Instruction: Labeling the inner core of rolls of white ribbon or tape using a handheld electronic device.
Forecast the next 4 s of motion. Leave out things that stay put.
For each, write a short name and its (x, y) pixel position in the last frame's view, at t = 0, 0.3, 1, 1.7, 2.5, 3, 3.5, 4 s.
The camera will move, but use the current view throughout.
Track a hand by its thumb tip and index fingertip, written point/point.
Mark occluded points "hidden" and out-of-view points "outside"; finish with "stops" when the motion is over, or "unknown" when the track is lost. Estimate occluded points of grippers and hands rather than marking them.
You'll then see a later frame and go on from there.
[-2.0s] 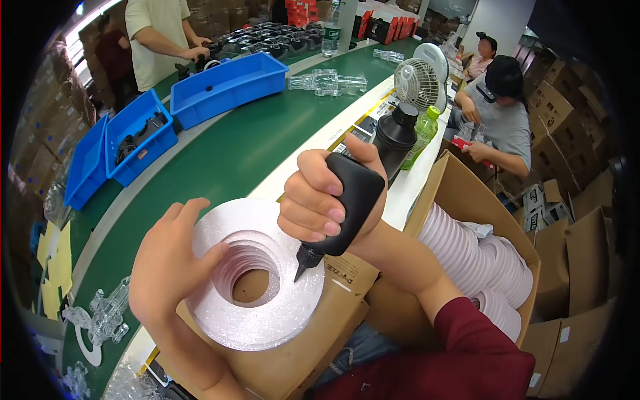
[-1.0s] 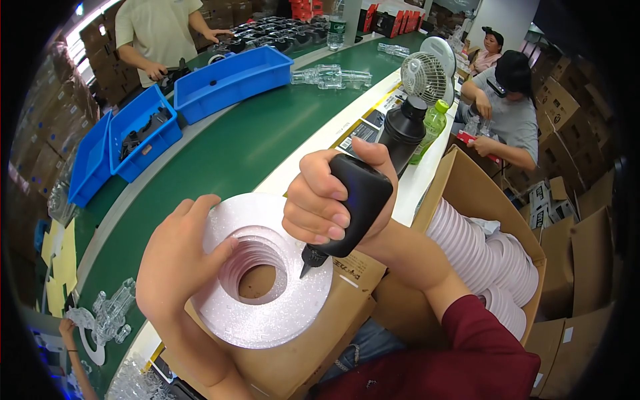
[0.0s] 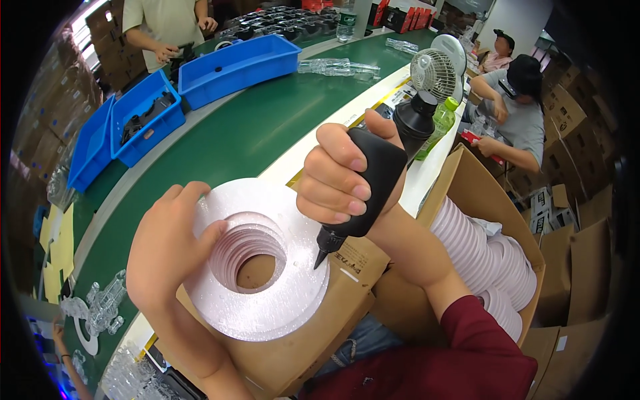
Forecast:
black glue squeeze bottle: (368, 185) (369, 200) (392, 206) (394, 185) (451, 179) (437, 189) (434, 192) (425, 193)
glittery white flat ring: (250, 253) (248, 259) (255, 263) (240, 277) (276, 267) (269, 264) (267, 264) (264, 263)
left hand: (216, 228)/(203, 193) (212, 233)/(195, 198) (225, 238)/(206, 197) (203, 242)/(188, 196) (228, 237)/(206, 189) (227, 233)/(204, 191) (230, 235)/(210, 193) (230, 236)/(210, 194)
right hand: (374, 107)/(370, 166) (373, 117)/(371, 186) (396, 116)/(393, 194) (400, 79)/(404, 154) (448, 77)/(459, 154) (436, 81)/(441, 174) (431, 86)/(436, 178) (422, 88)/(429, 179)

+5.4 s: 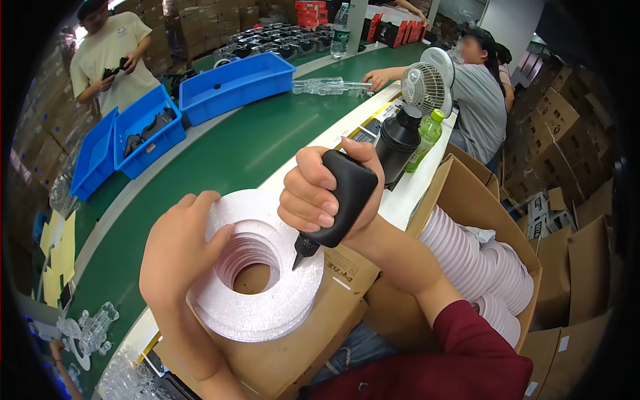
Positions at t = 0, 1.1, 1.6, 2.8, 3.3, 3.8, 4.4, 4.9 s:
black glue squeeze bottle: (339, 200) (341, 184) (340, 197) (347, 204) (345, 203) (344, 202) (332, 201) (322, 215)
glittery white flat ring: (251, 257) (251, 258) (256, 249) (256, 247) (257, 244) (251, 246) (246, 249) (232, 248)
left hand: (228, 230)/(214, 202) (213, 209)/(205, 199) (220, 227)/(203, 204) (214, 210)/(203, 211) (216, 207)/(204, 210) (208, 212)/(199, 208) (211, 231)/(201, 199) (197, 227)/(185, 202)
right hand: (350, 134)/(341, 185) (351, 117)/(342, 163) (350, 126)/(342, 175) (359, 138)/(349, 192) unknown

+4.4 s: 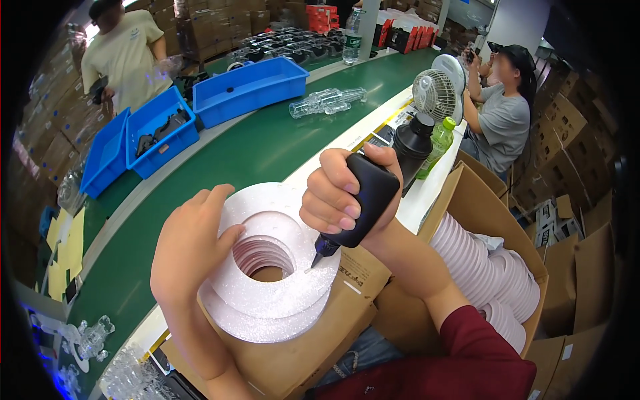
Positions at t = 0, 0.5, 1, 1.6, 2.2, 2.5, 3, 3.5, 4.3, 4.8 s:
black glue squeeze bottle: (363, 202) (355, 215) (354, 222) (362, 217) (364, 216) (359, 235) (346, 237) (345, 238) (335, 242) (335, 242)
glittery white flat ring: (270, 247) (256, 246) stops
left hand: (235, 229)/(226, 196) (221, 225)/(209, 199) (225, 223)/(213, 199) (225, 221)/(214, 197) (227, 231)/(214, 201) (226, 232)/(211, 205) unknown
right hand: (373, 139)/(364, 189) (363, 151)/(357, 205) (362, 157)/(355, 212) (373, 152)/(361, 208) (371, 146)/(366, 204) (375, 162)/(363, 224) (354, 173)/(346, 231) (351, 177)/(344, 231) (364, 186)/(340, 234) (357, 181)/(342, 233)

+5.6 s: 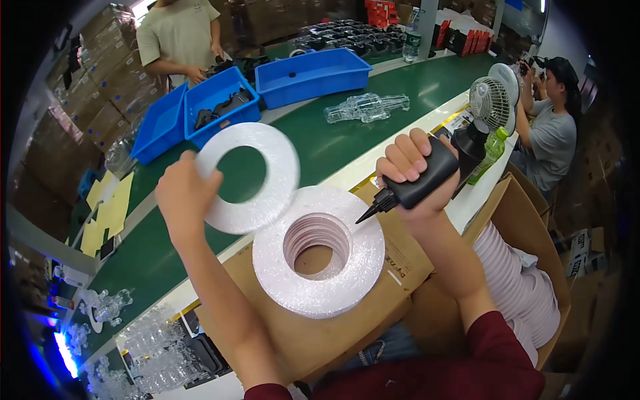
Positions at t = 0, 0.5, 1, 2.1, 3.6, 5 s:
black glue squeeze bottle: (418, 177) (462, 162) (502, 186) (334, 157) (255, 156) (135, 181)
glittery white flat ring: (244, 177) (225, 202) (175, 238) stops
left hand: (216, 178)/(196, 167) (217, 193)/(201, 188) (470, 216)/(481, 160) (339, 126)/(331, 122) (187, 139)/(227, 87) (76, 189)/(116, 89)
right hand: (443, 136)/(433, 156) (478, 126)/(466, 144) (552, 185)/(499, 170) (469, 161)/(434, 187) (428, 160)/(399, 196) (206, 265)/(194, 155)

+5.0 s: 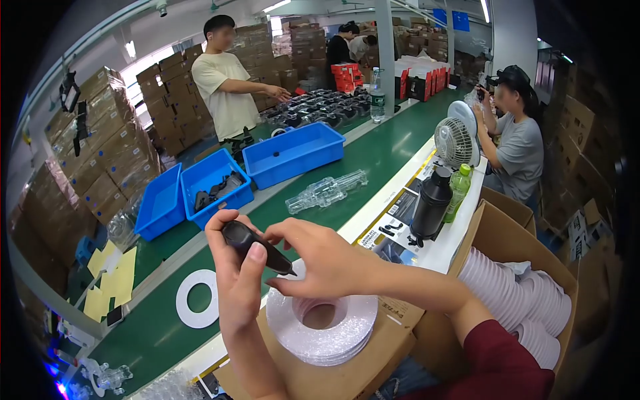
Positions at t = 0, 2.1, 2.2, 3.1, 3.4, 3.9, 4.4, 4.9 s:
black glue squeeze bottle: (252, 247) (247, 254) (246, 254) (257, 254) (259, 252) (269, 247) (264, 252) (261, 253)
left hand: (258, 248)/(232, 208) (260, 239)/(247, 246) (260, 239)/(247, 246) (258, 234)/(256, 246) (259, 233)/(257, 245) (270, 229)/(267, 242) (272, 235)/(264, 244) (267, 239)/(260, 246)
right hand: (275, 280)/(269, 237) (258, 272)/(253, 259) (258, 271)/(253, 258) (267, 270)/(269, 263) (270, 268)/(272, 262) (280, 263)/(283, 258) (277, 267)/(276, 261) (277, 265)/(275, 262)

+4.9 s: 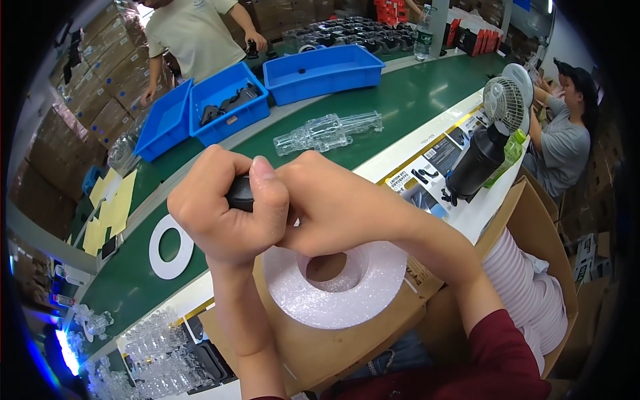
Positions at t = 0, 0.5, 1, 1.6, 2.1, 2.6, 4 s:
black glue squeeze bottle: (248, 197) (259, 188) (264, 198) (256, 194) (256, 191) (256, 209) (285, 216)
left hand: (264, 167)/(246, 181) (268, 150)/(255, 174) (297, 163)/(264, 179) unknown
right hand: (283, 225)/(279, 217) (293, 220)/(293, 212) (298, 221)/(297, 208) (294, 218)/(292, 209) (288, 228)/(291, 216) (279, 257)/(270, 236) (301, 271)/(296, 248)

